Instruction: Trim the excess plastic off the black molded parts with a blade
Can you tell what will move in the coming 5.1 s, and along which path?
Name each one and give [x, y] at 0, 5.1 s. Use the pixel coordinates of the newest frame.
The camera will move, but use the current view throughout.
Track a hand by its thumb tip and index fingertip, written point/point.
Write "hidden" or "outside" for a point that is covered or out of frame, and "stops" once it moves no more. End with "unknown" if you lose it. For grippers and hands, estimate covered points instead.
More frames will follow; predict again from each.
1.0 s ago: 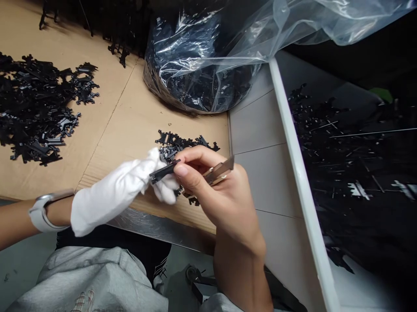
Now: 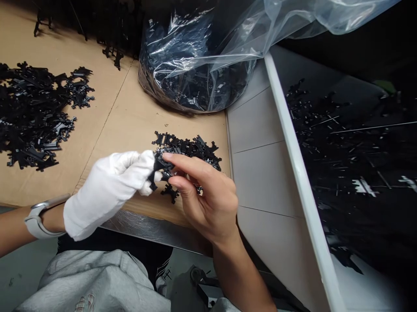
right hand: [165, 176]/[151, 163] [154, 152]/[162, 176]

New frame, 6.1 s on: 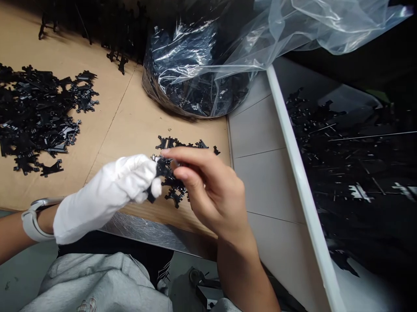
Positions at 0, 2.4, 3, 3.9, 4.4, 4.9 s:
metal trimming knife: hidden [185, 149] hidden hidden [192, 190] [211, 183]
black molded plastic part: hidden [152, 144] [159, 182] [157, 192] [158, 186] [165, 192]
left hand: [155, 168]/[150, 193] [150, 144]/[158, 153] unknown
right hand: [169, 167]/[154, 160] [137, 153]/[147, 153] [154, 191]/[143, 162] [152, 204]/[141, 175] [152, 207]/[154, 175] [166, 179]/[174, 192]

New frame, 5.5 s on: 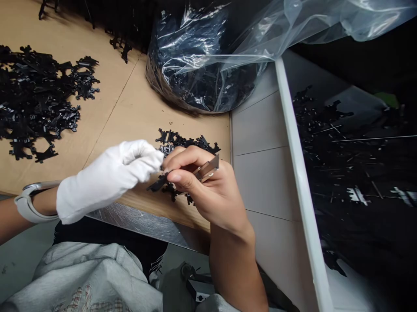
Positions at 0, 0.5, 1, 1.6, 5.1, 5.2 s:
metal trimming knife: [207, 170] [208, 166] [178, 171] hidden [173, 181] [160, 179]
black molded plastic part: [160, 181] [161, 180] [155, 167] [159, 170] [49, 131] [49, 131]
left hand: [155, 162]/[147, 174] [167, 169]/[156, 182] [157, 155]/[146, 167] [161, 159]/[148, 172] [143, 128]/[149, 159] unknown
right hand: [156, 174]/[166, 183] [160, 171]/[169, 181] [170, 173]/[157, 149] [170, 172]/[164, 154] [171, 199]/[145, 148] [151, 187]/[142, 139]

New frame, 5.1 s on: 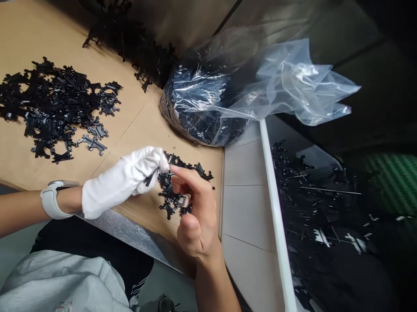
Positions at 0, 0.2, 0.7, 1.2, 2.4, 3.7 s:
metal trimming knife: [184, 200] [172, 197] [162, 191] [154, 187] [154, 187] [187, 185]
black molded plastic part: [150, 177] [150, 179] [148, 185] [147, 181] [147, 183] [153, 186]
right hand: [181, 214]/[162, 169] [164, 202]/[161, 162] [144, 192]/[146, 173] [145, 190]/[147, 167] [142, 193]/[150, 163] [158, 177]/[160, 182]

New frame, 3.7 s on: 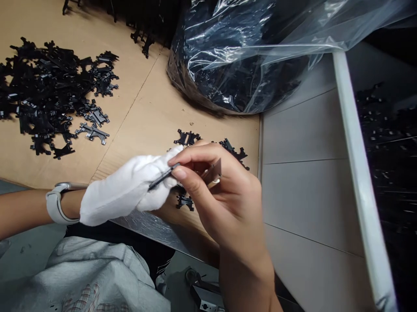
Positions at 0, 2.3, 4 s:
metal trimming knife: [212, 173] [184, 184] [202, 117]
right hand: [167, 165]/[170, 172] [169, 182]/[163, 170] [153, 130]/[169, 137]

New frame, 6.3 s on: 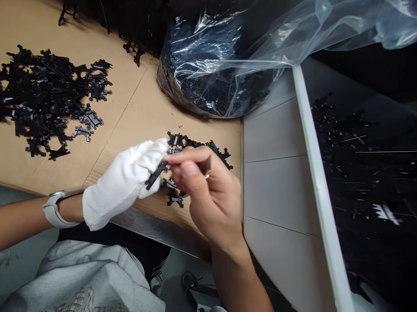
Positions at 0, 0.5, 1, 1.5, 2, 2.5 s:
metal trimming knife: [206, 176] [215, 170] [191, 168] [192, 173] [193, 177] [179, 187]
black molded plastic part: [156, 174] [165, 172] [172, 170] [169, 175] [170, 175] [163, 172]
right hand: [168, 163]/[162, 169] [168, 166]/[174, 174] [192, 171]/[176, 153] [172, 180]/[161, 165] [175, 178]/[170, 165] [157, 187]/[154, 169]

